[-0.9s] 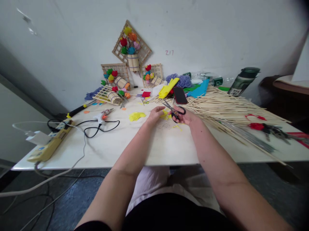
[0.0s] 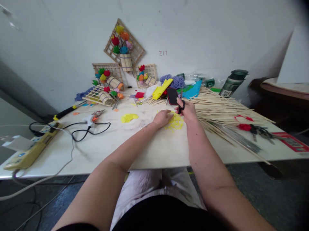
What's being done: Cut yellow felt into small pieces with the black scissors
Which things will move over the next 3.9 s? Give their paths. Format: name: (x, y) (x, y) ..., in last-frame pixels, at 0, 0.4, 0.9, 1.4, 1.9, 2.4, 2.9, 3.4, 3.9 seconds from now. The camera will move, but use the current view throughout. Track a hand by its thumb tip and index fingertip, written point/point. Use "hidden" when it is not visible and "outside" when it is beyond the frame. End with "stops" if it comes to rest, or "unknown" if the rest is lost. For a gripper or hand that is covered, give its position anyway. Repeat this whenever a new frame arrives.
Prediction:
black scissors: (180, 107) (179, 107) (170, 110) (163, 108) (160, 109) (155, 109) (159, 108) stops
yellow felt scraps: (176, 122) (178, 126) (175, 126) (171, 127) (171, 127) (171, 127) (171, 127) (176, 127) (172, 119)
left hand: (173, 115)/(171, 112) (179, 121)/(180, 119) (169, 119)/(167, 118) (162, 117)/(163, 118) (165, 117)/(166, 116) (154, 118)/(155, 113) (162, 118)/(161, 114) (176, 138)/(174, 116) (172, 122)/(174, 113)
right hand: (177, 97)/(178, 103) (173, 100)/(175, 105) (163, 111)/(165, 107) (164, 110)/(162, 106) (163, 112)/(161, 108) (162, 113)/(158, 113) (169, 118)/(167, 119) (187, 128)/(182, 120) (177, 119)/(172, 114)

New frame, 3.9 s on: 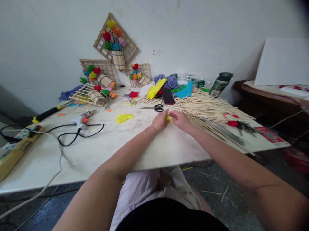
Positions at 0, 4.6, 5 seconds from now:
left hand: (168, 121)/(169, 112) (155, 108)/(161, 104) (153, 109)/(151, 103)
right hand: (173, 118)/(167, 114) (152, 102)/(152, 93) (151, 111)/(150, 105)

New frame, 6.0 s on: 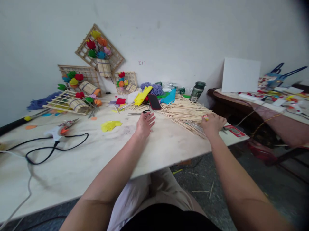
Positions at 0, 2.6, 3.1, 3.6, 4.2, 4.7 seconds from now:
black scissors: (142, 114) (142, 114) (140, 115) (140, 113) (129, 108) (124, 104)
pile of yellow felt petals: (111, 126) (137, 124) stops
left hand: (142, 113)/(150, 113) (142, 131)/(137, 113) (141, 126)/(130, 112) (125, 108)/(126, 111) (126, 104)/(130, 107) unknown
right hand: (203, 116)/(204, 114) (136, 114)/(134, 112) (143, 110)/(142, 108) (145, 115)/(144, 112) (135, 111)/(134, 109) (132, 109)/(132, 108)

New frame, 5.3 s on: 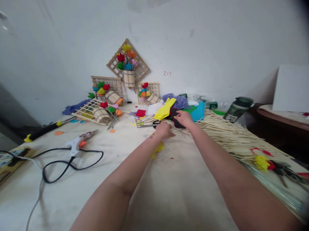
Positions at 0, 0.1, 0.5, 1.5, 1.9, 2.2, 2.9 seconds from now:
black smartphone with red edge: (176, 117) (176, 117) (176, 117) (175, 114) (175, 114) (176, 113) (169, 115)
left hand: (174, 135)/(170, 129) (174, 134)/(172, 131) (160, 127)/(161, 126) (164, 121)/(164, 117) (168, 122)/(167, 118) (169, 122)/(169, 118) (162, 111)/(169, 113)
right hand: (175, 117)/(176, 113) (175, 117)/(176, 113) (176, 118)/(177, 115) (169, 120)/(182, 112) (172, 120)/(181, 112) (173, 119)/(184, 110) (169, 124)/(178, 109)

